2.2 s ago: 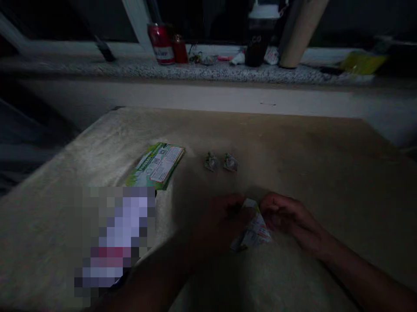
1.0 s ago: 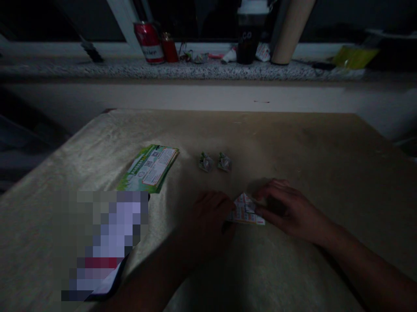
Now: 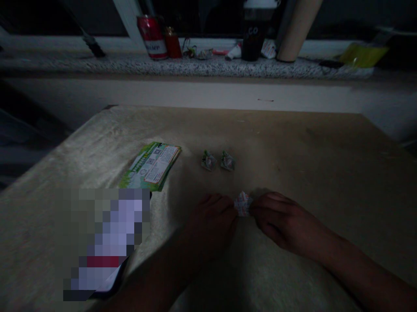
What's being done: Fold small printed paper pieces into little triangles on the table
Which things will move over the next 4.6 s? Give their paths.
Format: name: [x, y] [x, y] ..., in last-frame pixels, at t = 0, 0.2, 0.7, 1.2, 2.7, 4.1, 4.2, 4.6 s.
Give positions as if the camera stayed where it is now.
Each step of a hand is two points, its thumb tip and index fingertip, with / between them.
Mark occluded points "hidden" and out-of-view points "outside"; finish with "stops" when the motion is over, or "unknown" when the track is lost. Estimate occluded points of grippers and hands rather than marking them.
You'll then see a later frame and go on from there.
left hand: [237, 217]/[239, 220] [235, 216]/[239, 217] [233, 213]/[237, 210] [231, 207]/[233, 207] [232, 206]/[231, 203] [234, 210]/[240, 203] [235, 213]/[246, 202] [238, 213]/[252, 201]
right hand: [256, 220]/[244, 220] [257, 217]/[247, 216] [258, 213]/[255, 217] [257, 207]/[256, 213] [250, 209]/[247, 204] [262, 207]/[259, 209] stops

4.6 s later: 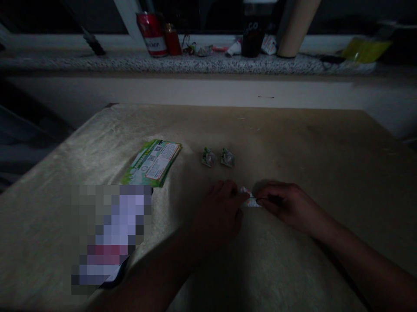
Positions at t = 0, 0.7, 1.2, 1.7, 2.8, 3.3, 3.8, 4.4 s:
left hand: [237, 209]/[251, 197] [246, 201]/[249, 196] [246, 200]/[249, 199] [246, 201]/[249, 199] [241, 204]/[244, 192] [237, 202]/[234, 187] [245, 201]/[237, 189] [229, 203]/[231, 187]
right hand: [261, 200]/[258, 207] [262, 199]/[258, 207] [260, 201]/[257, 208] [252, 203]/[256, 204] [254, 203]/[254, 211] [252, 207]/[241, 205] stops

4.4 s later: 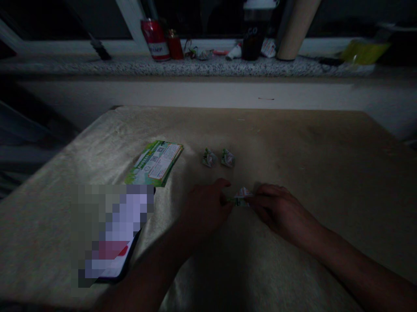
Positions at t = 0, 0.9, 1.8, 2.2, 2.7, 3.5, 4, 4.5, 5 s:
green and white printed paper piece: [241, 198] [241, 199] [247, 199] [245, 202] [244, 209] [237, 206] stops
left hand: [230, 203]/[231, 187] [219, 203]/[224, 192] [231, 205]/[233, 207] [230, 207]/[233, 208] [227, 210]/[232, 210] [229, 203]/[233, 201] [231, 205]/[232, 209] [226, 202]/[228, 205] [228, 203]/[227, 205]
right hand: [251, 206]/[240, 204] [252, 205]/[241, 204] [254, 200]/[247, 193] [256, 202]/[257, 206] [254, 215]/[246, 214] [245, 213]/[241, 213] [247, 216]/[234, 213] [247, 216]/[232, 213] [245, 216]/[231, 207]

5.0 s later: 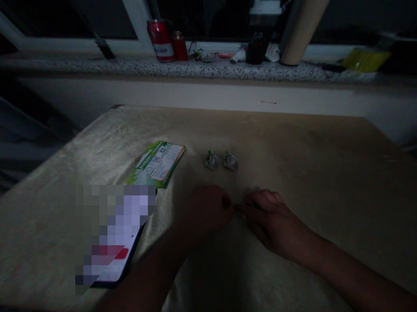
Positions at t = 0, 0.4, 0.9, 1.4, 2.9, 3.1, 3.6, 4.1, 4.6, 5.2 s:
green and white printed paper piece: [238, 207] [237, 207] [239, 206] [238, 206] [253, 228] [252, 233] [253, 237] [252, 235] [253, 235] [257, 229]
left hand: [231, 206]/[229, 208] [226, 204]/[227, 206] [226, 203]/[227, 204] [228, 203]/[226, 204] [261, 221]/[260, 227] [262, 227]/[258, 232] [261, 226]/[254, 235] [263, 221]/[253, 231] [266, 220]/[258, 231] [259, 219]/[251, 232]
right hand: [248, 219]/[233, 210] [249, 220]/[233, 211] [245, 220]/[235, 216] [248, 220]/[233, 215] [271, 212]/[266, 224] [268, 226]/[264, 231] [263, 222]/[268, 232] [261, 217]/[275, 234] stops

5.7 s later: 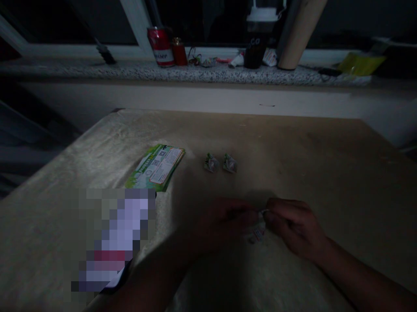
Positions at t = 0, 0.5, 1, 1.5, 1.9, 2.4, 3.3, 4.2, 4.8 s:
green and white printed paper piece: [255, 228] [255, 204] [250, 199] [249, 200] [249, 201] [249, 201] [259, 211] [271, 226] [275, 232]
left hand: [257, 215]/[258, 228] [244, 199]/[244, 208] [245, 203]/[243, 194] [247, 209]/[245, 193] [248, 210]/[245, 193] [248, 210]/[246, 193] [254, 223]/[260, 197] [269, 227]/[265, 213] [272, 236]/[269, 224]
right hand: [267, 213]/[280, 234] [272, 207]/[262, 206] [266, 205]/[259, 201] [262, 208]/[256, 199] [262, 208]/[256, 198] [262, 209]/[256, 198] [261, 209]/[253, 194] [264, 217]/[264, 210] [256, 232]/[257, 206]

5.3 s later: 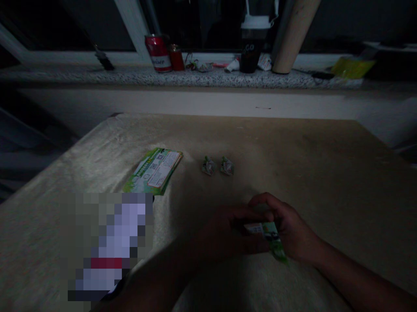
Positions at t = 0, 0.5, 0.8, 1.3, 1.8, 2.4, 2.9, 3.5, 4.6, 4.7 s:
green and white printed paper piece: [270, 236] [266, 235] [252, 217] [246, 211] [244, 212] [245, 214] [248, 220] stops
left hand: [275, 251]/[272, 223] [278, 260]/[274, 235] [262, 228]/[263, 226] [258, 216]/[249, 220] [257, 220]/[249, 222] [259, 221]/[254, 230] [264, 228]/[258, 238] [262, 225]/[255, 235] [259, 225]/[254, 228] [259, 228]/[252, 230]
right hand: [250, 243]/[250, 215] [252, 242]/[248, 216] [263, 215]/[254, 210] [270, 212]/[268, 235] [262, 218]/[267, 233] [261, 224]/[259, 232] [264, 226]/[267, 236] [265, 231]/[262, 242] [261, 232]/[260, 230] [263, 232]/[258, 231]

